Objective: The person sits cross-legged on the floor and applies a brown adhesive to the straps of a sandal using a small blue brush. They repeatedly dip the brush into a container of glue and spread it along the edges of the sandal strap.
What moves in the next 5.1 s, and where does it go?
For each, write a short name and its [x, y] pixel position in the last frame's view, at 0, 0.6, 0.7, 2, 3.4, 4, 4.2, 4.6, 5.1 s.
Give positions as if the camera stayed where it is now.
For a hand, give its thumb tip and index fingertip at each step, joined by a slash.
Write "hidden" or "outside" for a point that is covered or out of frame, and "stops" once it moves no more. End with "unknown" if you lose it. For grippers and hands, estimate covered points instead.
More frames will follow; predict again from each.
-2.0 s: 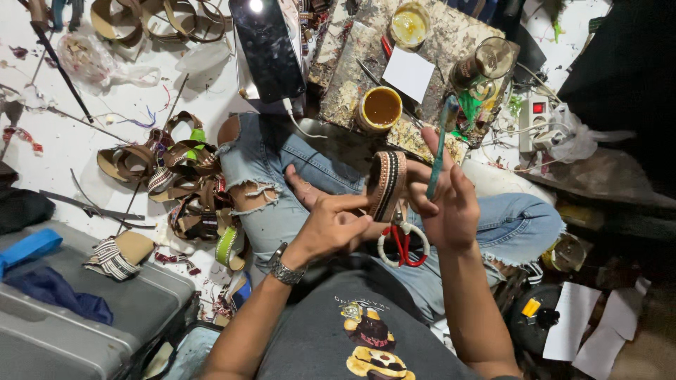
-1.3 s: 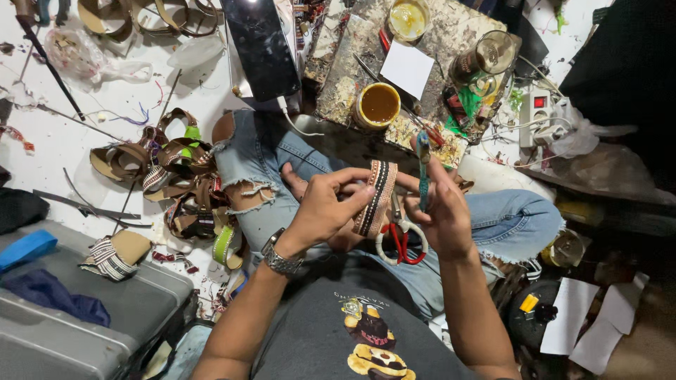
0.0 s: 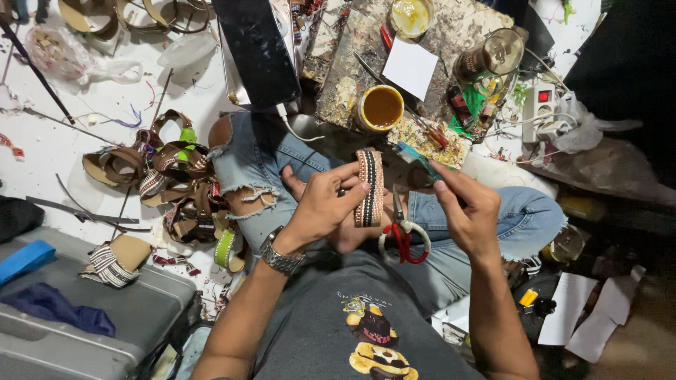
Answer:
brown sandal strap with woven black and white stripe: [369, 188] [369, 182] [370, 181] [378, 175] [333, 176] [325, 171] [329, 174] [347, 175] [360, 167]
small blue toothbrush: [425, 164] [414, 179] [416, 183] [443, 187] [412, 124] [410, 127] [399, 141] [410, 158] [465, 146]
left hand: [370, 184]/[378, 160] [372, 184]/[377, 155] [368, 184]/[373, 156] [341, 184]/[354, 163] [333, 177]/[322, 164] [327, 171]/[323, 160] [329, 175]/[323, 163] [346, 174]/[341, 164] [358, 164]/[353, 154]
right hand: [435, 182]/[429, 164] [436, 192]/[428, 182] [439, 195]/[430, 187] [442, 185]/[410, 170] [427, 146]/[422, 128] [429, 156]/[419, 136] [413, 174]/[405, 151] [422, 184]/[413, 165] [472, 181]/[475, 155]

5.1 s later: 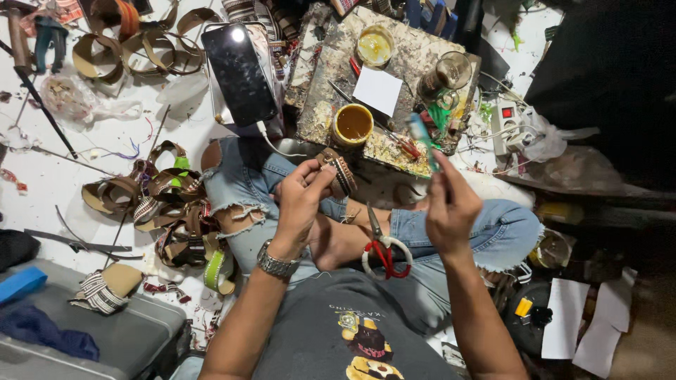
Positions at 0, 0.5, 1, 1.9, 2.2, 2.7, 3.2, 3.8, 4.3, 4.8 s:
brown sandal strap with woven black and white stripe: [338, 174] [343, 187] [344, 186] [342, 187] [341, 186] [343, 186] [338, 188] stops
small blue toothbrush: [427, 147] [383, 183] [384, 182] [387, 184] [385, 195] [388, 185] [381, 200] [382, 191] [381, 191] [398, 197]
right hand: [438, 177]/[437, 154] [387, 195]/[382, 178] [393, 192]/[389, 178] [406, 193]/[400, 182] [403, 196]/[398, 190] [405, 195]/[397, 184] [396, 208]/[388, 195] [392, 201]/[384, 185] [390, 200]/[384, 183] [388, 215]/[386, 197]

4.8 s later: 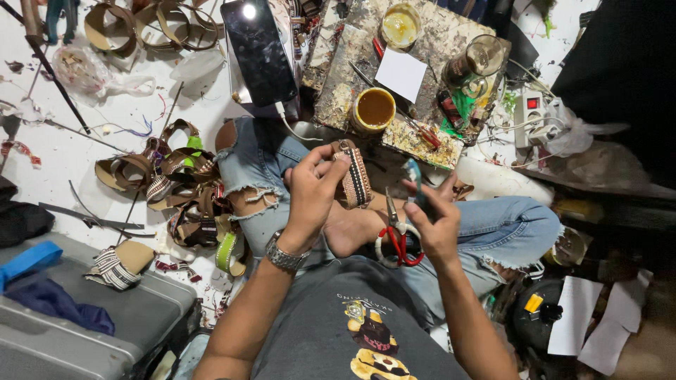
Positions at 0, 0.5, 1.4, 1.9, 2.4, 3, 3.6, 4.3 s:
brown sandal strap with woven black and white stripe: [353, 175] [348, 176] [346, 169] [348, 172] [352, 175] [349, 172] [349, 174] [345, 164]
small blue toothbrush: [417, 187] [395, 143] [403, 141] [396, 178] [396, 178] [400, 196] [415, 187] [463, 157]
left hand: [349, 158]/[347, 147] [347, 171]/[342, 158] [350, 166]/[343, 146] [349, 169]/[344, 147] [355, 172]/[351, 148] [347, 169]/[340, 149] [355, 172]/[343, 146] [350, 176]/[330, 146]
right hand: [407, 206]/[405, 187] [402, 167]/[392, 154] [416, 164]/[407, 147] [404, 196]/[399, 177] [406, 192]/[400, 176] [413, 203]/[405, 193] [398, 204]/[396, 187] [452, 175]/[446, 172]

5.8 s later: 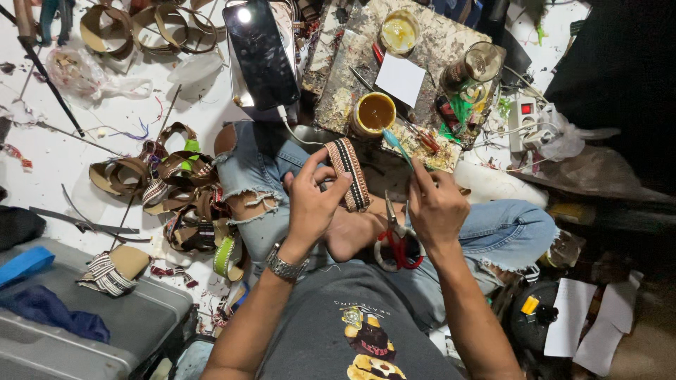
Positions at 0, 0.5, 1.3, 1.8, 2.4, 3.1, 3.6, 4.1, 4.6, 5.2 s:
small blue toothbrush: [405, 155] [391, 189] [401, 199] [399, 174] [403, 209] [402, 214] [392, 186] [405, 132] [411, 130] [406, 173]
left hand: [347, 177]/[328, 150] [359, 186]/[340, 154] [353, 181]/[331, 145] [361, 191]/[344, 155] [354, 180]/[333, 148] [348, 175]/[330, 145] [363, 183]/[337, 154] [344, 176]/[336, 162] [344, 176]/[332, 160] [351, 173]/[344, 159]
right hand: [416, 174]/[414, 159] [402, 205]/[398, 191] [418, 205]/[412, 200] [418, 188]/[411, 179] [422, 217]/[417, 211] [423, 219]/[416, 215] [371, 204]/[373, 196] [416, 154]/[412, 137] [428, 153]/[420, 140] [415, 191]/[413, 179]

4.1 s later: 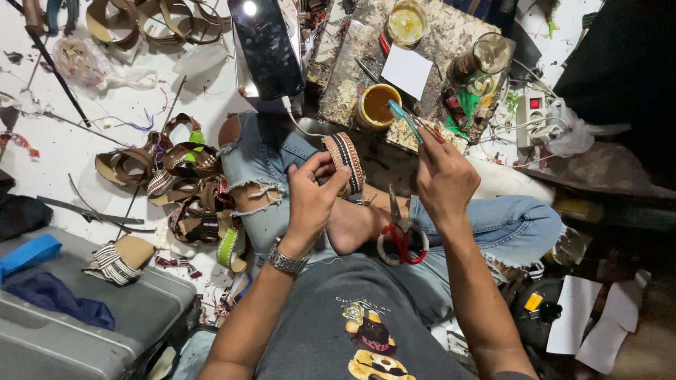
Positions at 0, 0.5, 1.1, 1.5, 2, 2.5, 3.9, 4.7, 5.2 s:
brown sandal strap with woven black and white stripe: [345, 165] [344, 167] [357, 171] [361, 176] [358, 173] [356, 172] [348, 167] [396, 174] [406, 173]
small blue toothbrush: [410, 125] [416, 122] [410, 166] [396, 187] [406, 189] [406, 187] [405, 207] [478, 186] [478, 188]
left hand: [348, 169]/[340, 155] [347, 168]/[336, 153] [355, 165]/[348, 151] [362, 168]/[356, 155] [358, 168]/[352, 156] [358, 166]/[350, 152] [348, 160]/[341, 147] [399, 209]/[406, 204] [434, 209]/[423, 197]
right hand: [420, 147]/[417, 130] [434, 145]/[425, 133] [419, 185]/[418, 172] [405, 198]/[402, 185] [414, 197]/[409, 184] [422, 196]/[417, 185] [418, 215]/[413, 205] [472, 200]/[465, 184] [471, 201]/[466, 186]

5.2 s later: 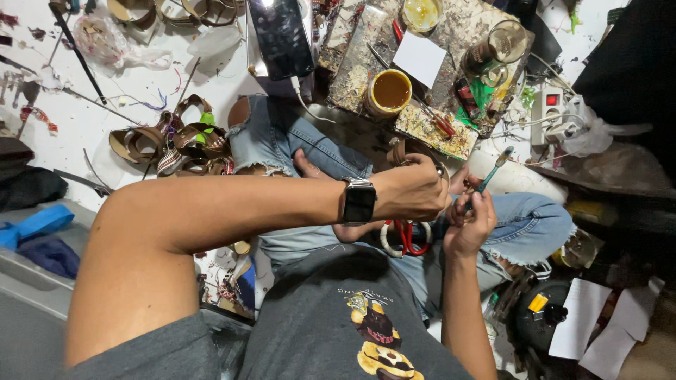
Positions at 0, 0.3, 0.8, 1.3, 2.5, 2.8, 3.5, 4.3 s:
brown sandal strap with woven black and white stripe: [412, 158] [413, 158] [424, 164] [409, 174] [393, 172] [380, 156] [370, 151] [349, 145]
small blue toothbrush: [487, 180] [486, 179] [482, 174] [431, 159] [443, 162] [421, 181] [438, 136] [401, 94]
left hand: [438, 196]/[429, 184] [435, 196]/[429, 184] [429, 185]/[429, 187] [407, 188]/[410, 166] [377, 158]/[386, 193] [368, 122]/[394, 149] [371, 149]/[374, 150] [351, 149]/[353, 159]
right hand: [479, 194]/[474, 178] [479, 193]/[473, 180] [477, 193]/[471, 183] [452, 172]/[440, 148] [455, 173]/[434, 140] [433, 187]/[419, 158] [445, 165]/[443, 147] [422, 115]/[416, 105]

